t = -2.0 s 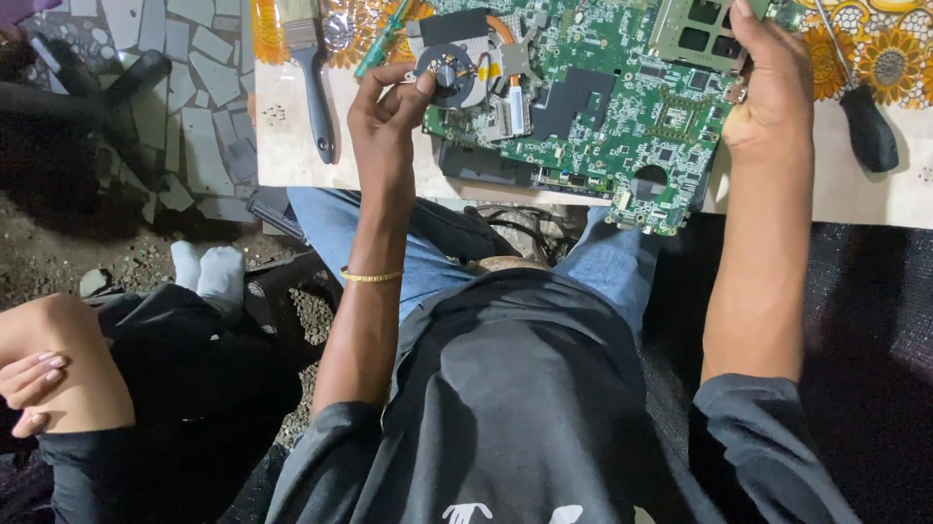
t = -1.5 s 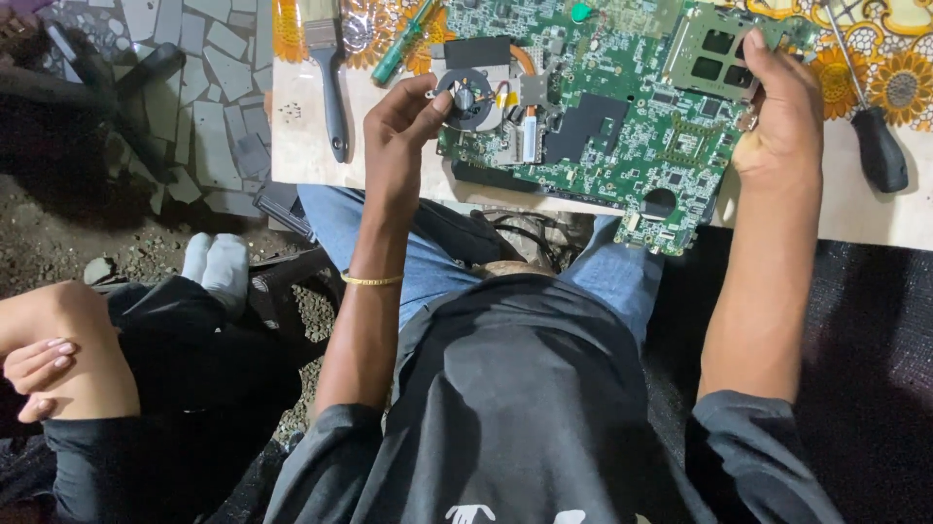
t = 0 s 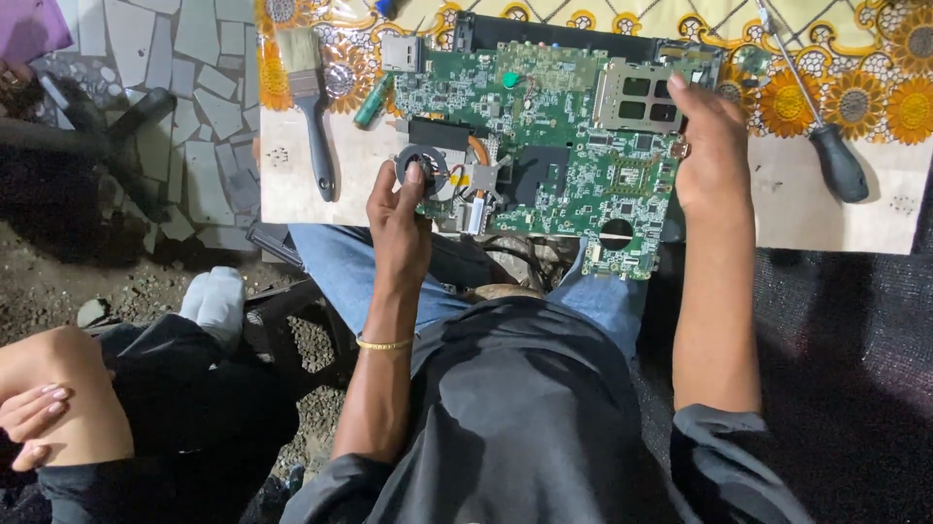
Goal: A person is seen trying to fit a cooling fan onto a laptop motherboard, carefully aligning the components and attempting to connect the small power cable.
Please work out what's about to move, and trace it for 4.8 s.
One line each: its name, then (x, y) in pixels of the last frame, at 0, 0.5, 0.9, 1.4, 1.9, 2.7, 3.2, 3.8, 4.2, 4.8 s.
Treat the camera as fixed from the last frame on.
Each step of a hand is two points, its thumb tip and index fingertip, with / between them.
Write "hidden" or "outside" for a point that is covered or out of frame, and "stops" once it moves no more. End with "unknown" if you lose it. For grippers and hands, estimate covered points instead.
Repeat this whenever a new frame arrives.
green laptop motherboard: (551, 143) (548, 136) (548, 129) (547, 133) (547, 133) hidden hidden (677, 56) (543, 184) (547, 194)
cooling fan with heatsink: (445, 173) (450, 165) (451, 162) (451, 164) (451, 167) (344, 90) (301, 89) (337, 104) (361, 257) (387, 272)
left hand: (417, 171)/(423, 167) (420, 158)/(430, 161) (425, 160)/(431, 156) (425, 157)/(430, 148) (426, 165)/(432, 155) (292, 89)/(320, 89) (284, 102)/(304, 62) (387, 165)/(352, 82) (337, 227)/(356, 164) (354, 233)/(390, 216)
right hand: (682, 88)/(674, 88) (678, 91)/(673, 85) (674, 90)/(677, 74) (709, 292)/(711, 227) (724, 81)/(752, 53) unknown

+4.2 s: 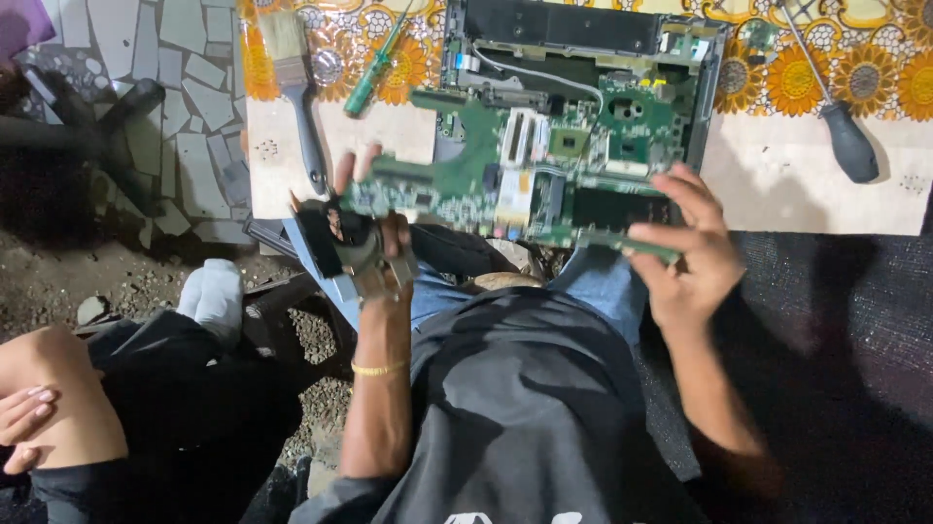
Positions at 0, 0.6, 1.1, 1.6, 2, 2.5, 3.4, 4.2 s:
green laptop motherboard: (539, 163) (545, 174) (552, 167) (579, 148) (582, 142) (587, 139) (607, 121) (607, 121)
cooling fan with heatsink: (354, 245) (382, 259) (394, 258) (429, 240) (445, 230) (460, 223) (470, 223) (467, 214)
left hand: (328, 213)/(346, 148) (346, 219)/(384, 201) (358, 212)/(389, 200) (395, 189)/(419, 173) (409, 181)/(417, 170) (434, 180)/(424, 164) (452, 183)/(434, 162) (451, 171)/(431, 149)
right hand: (621, 231)/(637, 228) (617, 257)/(648, 233) (629, 248)/(646, 231) (659, 233)/(675, 218) (661, 228)/(678, 213) (680, 227)/(685, 207) (682, 236)/(702, 214) (677, 222)/(692, 201)

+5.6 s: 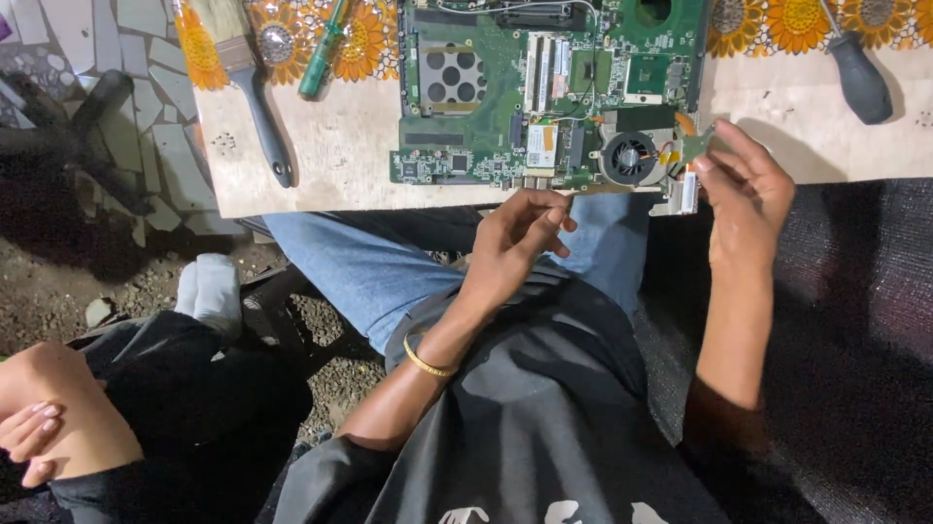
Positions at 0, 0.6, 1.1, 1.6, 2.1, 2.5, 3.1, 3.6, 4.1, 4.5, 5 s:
cooling fan with heatsink: (652, 157) (713, 166) (693, 157) (686, 131) (656, 119) (658, 123) (660, 127) (665, 124) (666, 120) (668, 121) (657, 118)
left hand: (559, 215)/(567, 206) (563, 216)/(571, 212) (624, 205)/(626, 190) (587, 226)/(592, 194) (581, 231)/(592, 209) (579, 233)/(592, 213) (586, 225)/(595, 213) (585, 231)/(594, 212) (580, 230)/(593, 210) stops
right hand: (697, 170)/(720, 124) (736, 207)/(755, 145) (681, 211)/(726, 173) (708, 158)/(733, 122) (676, 145)/(704, 119) (675, 144)/(698, 126) (676, 143)/(695, 140) (684, 149)/(699, 150) (692, 141)/(707, 138) (705, 142)/(707, 131) (698, 135)/(701, 128)

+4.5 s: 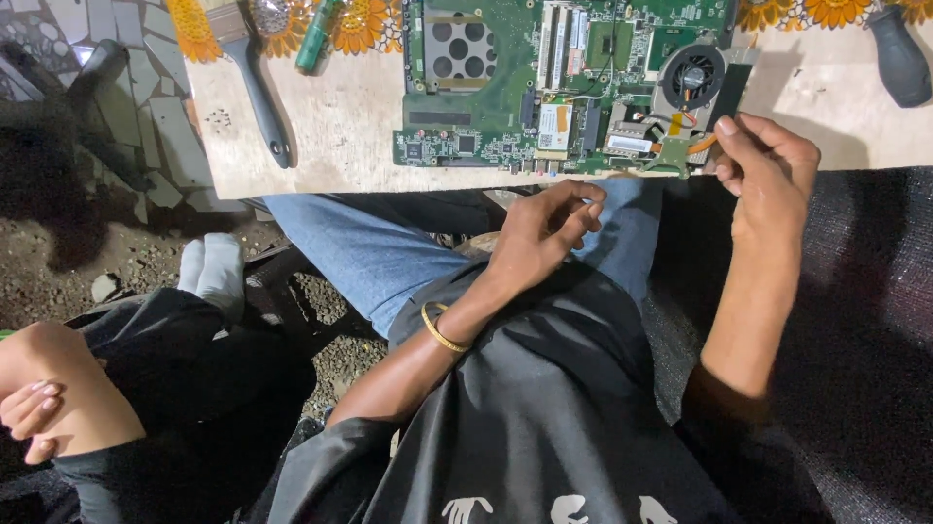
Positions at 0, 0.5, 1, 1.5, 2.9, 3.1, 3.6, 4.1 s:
cooling fan with heatsink: (685, 105) (674, 102) (677, 100) (679, 107) (711, 127) (709, 147) (674, 160) (659, 133)
left hand: (590, 216)/(599, 200) (585, 220)/(597, 201) (591, 216)/(599, 199) (602, 203)/(609, 169) (635, 226)/(639, 149) (634, 243)/(639, 169) (603, 250)/(612, 186) (591, 243)/(612, 182)
right hand: (723, 128)/(726, 116) (716, 120)/(720, 112) (716, 119)/(723, 112) (720, 126)/(724, 123) (757, 147)/(752, 143) (755, 167)/(750, 161) (720, 178)/(720, 165) (710, 145)/(707, 134)

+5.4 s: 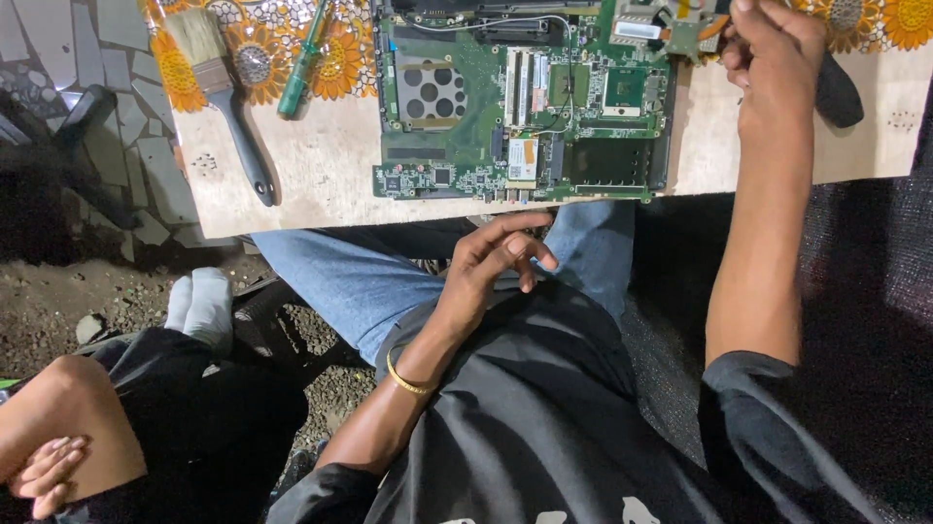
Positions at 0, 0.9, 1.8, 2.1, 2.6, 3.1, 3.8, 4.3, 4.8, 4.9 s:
cooling fan with heatsink: (674, 20) (654, 14) outside outside (656, 19) (649, 1) (655, 18) (643, 12) outside outside
left hand: (522, 239)/(548, 219) (508, 231)/(535, 213) (501, 228)/(526, 210) (506, 123)/(521, 105) outside outside outside outside outside outside
right hand: (743, 1)/outside (715, 10)/(709, 1) outside outside outside (704, 32)/(702, 17) (720, 32)/(720, 12) outside outside outside

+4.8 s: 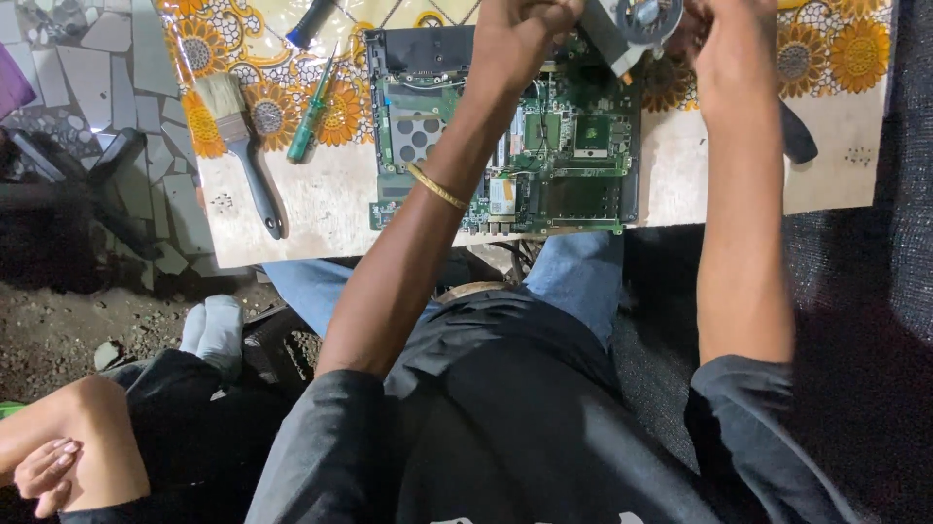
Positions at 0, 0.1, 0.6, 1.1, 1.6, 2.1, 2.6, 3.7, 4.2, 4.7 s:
cooling fan with heatsink: (639, 23) (628, 18) (622, 58) (621, 74) (654, 82) (622, 94) (632, 95) (608, 112) (613, 117) (580, 129)
left hand: (577, 8)/(582, 8) (575, 16)/(574, 17) (557, 124)/(551, 103) (535, 154)/(537, 151) (457, 183)/(465, 176) (470, 199)/(475, 188) (543, 159)/(530, 148) (548, 164)/(530, 168) stops
right hand: outside (673, 22)/(670, 19) (675, 88)/(664, 71) (672, 98)/(660, 84) (706, 109)/(694, 92) (676, 116)/(666, 95) (685, 116)/(674, 95) (661, 135)/(656, 101) (661, 150)/(656, 117) (619, 158)/(628, 130)

